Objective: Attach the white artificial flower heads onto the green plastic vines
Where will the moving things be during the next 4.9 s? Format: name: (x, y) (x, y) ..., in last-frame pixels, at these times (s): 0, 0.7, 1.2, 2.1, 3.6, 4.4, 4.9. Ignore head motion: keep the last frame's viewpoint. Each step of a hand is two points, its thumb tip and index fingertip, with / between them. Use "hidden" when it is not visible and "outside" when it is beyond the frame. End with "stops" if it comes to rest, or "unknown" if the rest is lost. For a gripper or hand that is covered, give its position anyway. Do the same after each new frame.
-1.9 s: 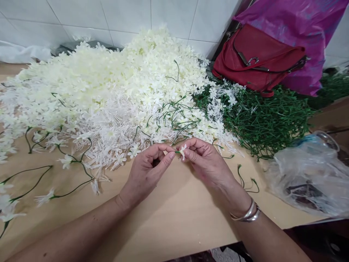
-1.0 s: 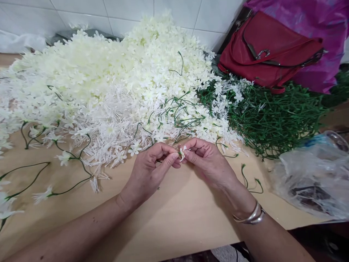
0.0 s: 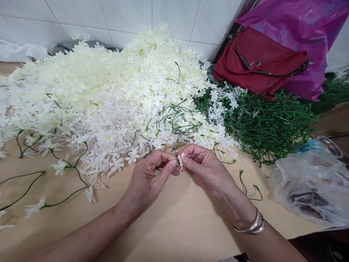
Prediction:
green plastic vine: (177, 160) (175, 157) (178, 159) (179, 163) (180, 164) (181, 173) (181, 167)
white artificial flower head: (181, 160) (180, 157) (183, 160) (183, 163) (184, 163) (184, 174) (184, 167)
left hand: (175, 162)/(176, 167) (175, 159)/(175, 165) (176, 162)/(175, 166) (177, 164)/(178, 166) (177, 164)/(177, 168) (180, 173)/(178, 183) (178, 168)/(180, 179)
right hand: (180, 158)/(183, 159) (185, 157)/(180, 152) (183, 160)/(185, 161) (179, 162)/(182, 164) (182, 162)/(185, 161) (181, 173)/(185, 172) (183, 166)/(184, 167)

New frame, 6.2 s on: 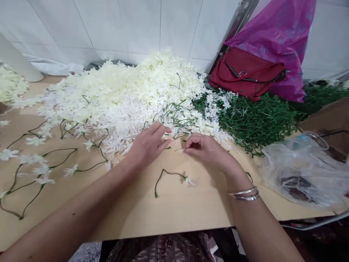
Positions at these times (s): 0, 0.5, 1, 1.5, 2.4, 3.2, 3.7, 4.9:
white artificial flower head: (188, 180) (188, 180) (188, 180) (188, 180) (188, 180) (188, 180) hidden (170, 184)
white artificial flower head: (167, 136) (167, 128) (175, 133) (175, 139) (177, 138) (187, 133) (194, 130) (173, 149)
thin white plastic stamen: (180, 150) (183, 130) (182, 136) hidden hidden hidden hidden hidden
left hand: (169, 138)/(169, 134) (166, 127)/(166, 123) (174, 133)/(173, 133) (176, 137)/(178, 136) (177, 140)/(183, 134) (165, 150)/(173, 151) unknown
right hand: (185, 150)/(188, 152) (188, 132)/(187, 132) (184, 137)/(184, 137) (180, 139)/(178, 141) (179, 139)/(179, 141) (188, 134)/(193, 135) (194, 130)/(196, 128) (171, 146)/(177, 146)

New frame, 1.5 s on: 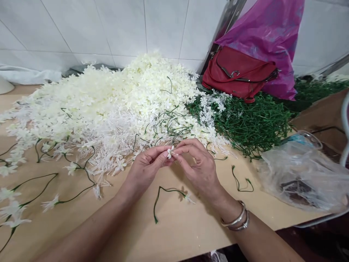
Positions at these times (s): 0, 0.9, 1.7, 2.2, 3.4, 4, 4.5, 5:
green plastic vine: (160, 187) (160, 187) (160, 187) hidden (155, 196) (157, 199) (158, 196) (162, 193)
white artificial flower head: (188, 198) (188, 198) (188, 198) hidden (169, 211) (175, 212) (175, 204) (178, 200)
white artificial flower head: (171, 152) (173, 152) (183, 146) (190, 144) (172, 166) (168, 169) (170, 166) (174, 167)
left hand: (172, 152)/(173, 149) (173, 155)/(179, 146) (160, 168)/(169, 168) unknown
right hand: (176, 153)/(174, 156) (174, 152)/(175, 156) (183, 148)/(190, 148) (190, 146)/(193, 141) (166, 164)/(173, 162) (162, 166)/(169, 167) (163, 165)/(166, 155) (166, 166)/(166, 161)

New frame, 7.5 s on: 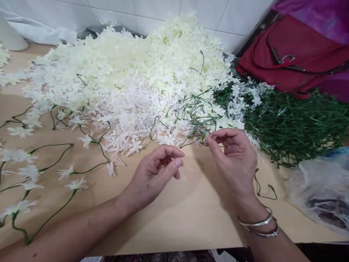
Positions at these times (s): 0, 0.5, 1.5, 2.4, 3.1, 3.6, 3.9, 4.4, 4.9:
green plastic vine: (204, 138) (165, 149) (62, 101) (170, 165) (168, 172) stops
green plastic vine: hidden hidden hidden (214, 160) (192, 143) (208, 158) (208, 158) (208, 158) hidden
left hand: (181, 161)/(183, 159) (165, 143)/(179, 140) (37, 90)/(85, 96) (186, 159)/(190, 156) (176, 148)/(175, 149) (176, 148)/(174, 154) (178, 150)/(176, 156) stops
right hand: (207, 138)/(214, 136) (187, 158)/(188, 157) (153, 150)/(145, 150) (187, 105)/(184, 104) (196, 143)/(193, 144) (209, 138)/(209, 138) (199, 143)/(196, 141) (212, 136)/(210, 137) (196, 142)/(193, 141)

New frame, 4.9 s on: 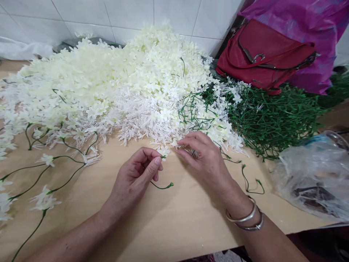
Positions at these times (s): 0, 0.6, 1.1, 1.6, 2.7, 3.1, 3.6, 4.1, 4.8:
green plastic vine: (153, 183) (159, 187) (158, 195) (149, 191) stops
thin white plastic stamen: hidden hidden hidden (173, 152) (170, 155) (162, 160) (168, 153) (171, 154) hidden
left hand: (160, 157)/(160, 162) (165, 166)/(164, 170) (163, 165)/(163, 168) (157, 154)/(159, 155) (163, 155)/(161, 155) (159, 150)/(158, 152) (160, 150)/(158, 154) (164, 161)/(167, 163) (163, 157)/(162, 151)
right hand: (180, 147)/(177, 146) (187, 143)/(187, 149) (168, 155)/(165, 150) (176, 152)/(172, 151) (172, 156)/(175, 153) (168, 161)/(166, 167) (170, 157)/(170, 162) (170, 158)/(173, 149) (171, 156)/(170, 157)

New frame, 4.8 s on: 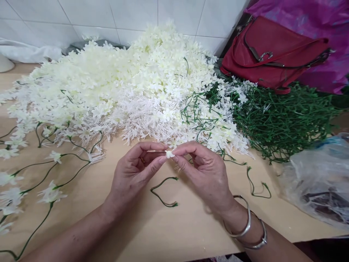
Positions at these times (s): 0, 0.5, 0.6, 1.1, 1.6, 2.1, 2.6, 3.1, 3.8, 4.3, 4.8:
green plastic vine: (151, 191) (151, 191) (151, 191) (156, 191) (154, 181) (156, 184) (153, 191) (154, 191) (154, 192) (158, 195) (157, 195)
white artificial flower head: (170, 154) (178, 152) (184, 148) (185, 148) (179, 160) (176, 164) (171, 166) (171, 165) (174, 166) (178, 172) (178, 170)
left hand: (165, 157)/(164, 151) (168, 162)/(163, 149) (171, 172)/(173, 167) (166, 166)/(168, 169) (166, 164)/(165, 161) (165, 167)/(167, 164) (169, 169)/(168, 170) (169, 167)/(169, 169) (170, 168)/(169, 169) (170, 172)/(172, 172) (170, 171)/(171, 171)
right hand: (173, 156)/(173, 157) (184, 149)/(181, 152) (189, 145)/(187, 147) (185, 148)/(188, 148) (177, 160)/(182, 160) (173, 164)/(179, 164) (168, 167)/(174, 167) (169, 165)/(173, 165) (171, 166)/(176, 166) (175, 170)/(180, 174) (174, 169)/(180, 172)

